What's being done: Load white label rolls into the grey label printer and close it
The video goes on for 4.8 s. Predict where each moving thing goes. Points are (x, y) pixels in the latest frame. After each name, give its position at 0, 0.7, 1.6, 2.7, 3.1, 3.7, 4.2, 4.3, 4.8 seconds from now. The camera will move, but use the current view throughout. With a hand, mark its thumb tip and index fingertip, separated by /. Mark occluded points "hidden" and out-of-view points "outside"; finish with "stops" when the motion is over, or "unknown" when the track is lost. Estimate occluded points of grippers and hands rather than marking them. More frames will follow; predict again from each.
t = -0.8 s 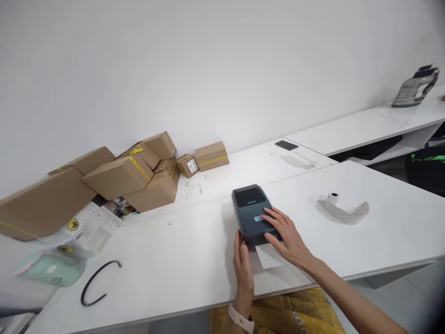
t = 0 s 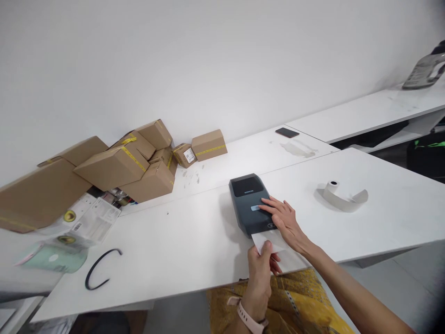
grey label printer: (252, 205) (252, 204) (253, 205) (250, 197) stops
wide white label roll: hidden hidden hidden (249, 197) (249, 197) (247, 198) (247, 197) (247, 198) (297, 171)
left hand: (269, 239)/(271, 252) (247, 242)/(258, 249) (248, 226)/(234, 215) (231, 202)/(228, 195) (235, 193)/(232, 191) (234, 193)/(228, 189) stops
right hand: (273, 216)/(259, 208) (262, 216)/(254, 209) (276, 211)/(274, 198) (241, 148)/(247, 145) (237, 134)/(245, 133) (252, 205)/(238, 191) (251, 205)/(239, 191) (253, 206)/(239, 193) (301, 179)/(286, 162)

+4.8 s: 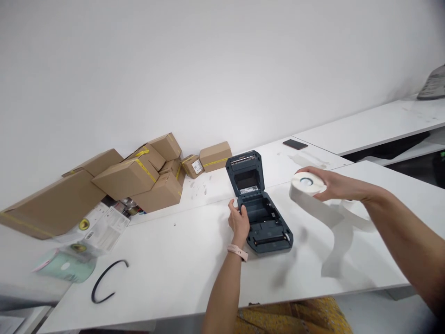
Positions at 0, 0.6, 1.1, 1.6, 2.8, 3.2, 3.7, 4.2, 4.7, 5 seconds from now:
wide white label roll: (307, 187) (306, 195) stops
narrow white label roll: (346, 205) (346, 205) (346, 205) (345, 200) (255, 213) (255, 213) (257, 211) (259, 217) stops
right hand: (312, 195)/(295, 176) (315, 200)/(301, 188) (347, 185)/(335, 181) (343, 192)/(330, 194) (254, 213)/(256, 213) (253, 216)/(251, 211) (261, 217)/(254, 210) (276, 231)/(263, 231) (277, 237)/(265, 238) (274, 244)/(262, 239)

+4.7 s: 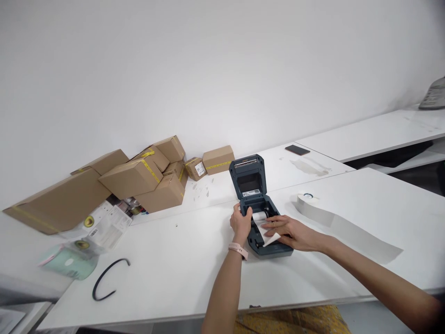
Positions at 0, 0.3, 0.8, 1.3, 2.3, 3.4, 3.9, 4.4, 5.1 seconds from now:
grey label printer: (259, 212) (259, 211) (259, 212) (258, 212) (259, 212) (260, 211) (262, 212) (266, 222) (264, 222)
left hand: (249, 208)/(242, 204) (248, 207)/(241, 204) (249, 207)/(242, 204) (249, 207)/(241, 205) (249, 207)/(240, 204) (241, 203)/(235, 202) (233, 169)/(228, 164) (255, 232)/(244, 215) (253, 234)/(239, 230)
right hand: (278, 238)/(266, 239) (274, 245)/(263, 241) (280, 251)/(262, 241) (287, 257)/(264, 240) (279, 252)/(262, 244) (286, 227)/(274, 216) (265, 152)/(252, 158) (283, 222)/(273, 208) (283, 224)/(284, 215)

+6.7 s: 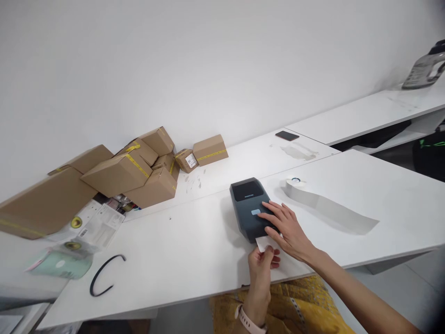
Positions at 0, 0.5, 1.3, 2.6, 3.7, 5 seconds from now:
grey label printer: (254, 210) (252, 208) (252, 207) (252, 201) stops
narrow white label roll: (245, 209) (245, 209) (245, 209) (245, 209) (245, 201) (351, 176)
left hand: (272, 244)/(275, 248) (255, 243)/(258, 241) (245, 227)/(236, 217) (241, 195)/(229, 191) (234, 197)/(229, 190) (234, 197)/(229, 190)
right hand: (266, 228)/(258, 216) (259, 225)/(253, 214) (251, 206)/(249, 185) (247, 147)/(243, 144) (244, 187)/(240, 188) (338, 183)/(326, 176)

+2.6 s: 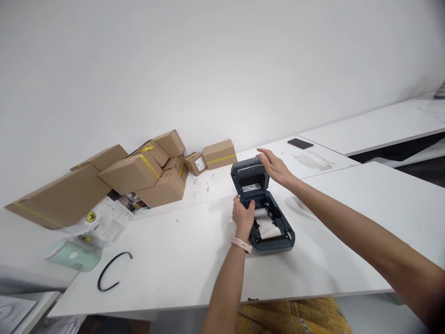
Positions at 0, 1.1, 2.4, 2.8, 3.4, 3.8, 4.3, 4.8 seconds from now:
narrow white label roll: (261, 214) (257, 209) (380, 194) (357, 200) (340, 205) (332, 207) stops
right hand: (260, 154)/(256, 150) (254, 194)/(249, 195) (361, 198)/(346, 190) unknown

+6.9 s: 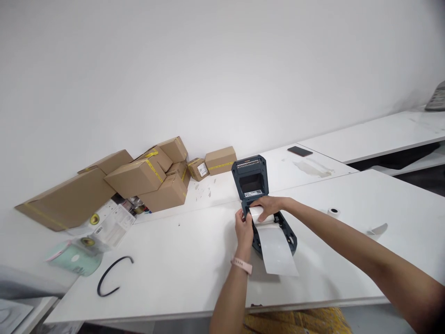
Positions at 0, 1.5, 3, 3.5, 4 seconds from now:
grey label printer: (263, 212) (264, 212) (268, 222) stops
left hand: (249, 218)/(243, 211) (284, 274)/(292, 274) (256, 228)/(250, 222) (256, 229)/(247, 222) (247, 247)/(252, 241)
right hand: (261, 221)/(250, 208) (264, 163)/(261, 152) (287, 228)/(285, 220) (287, 230)/(284, 221) (300, 238)/(295, 226)

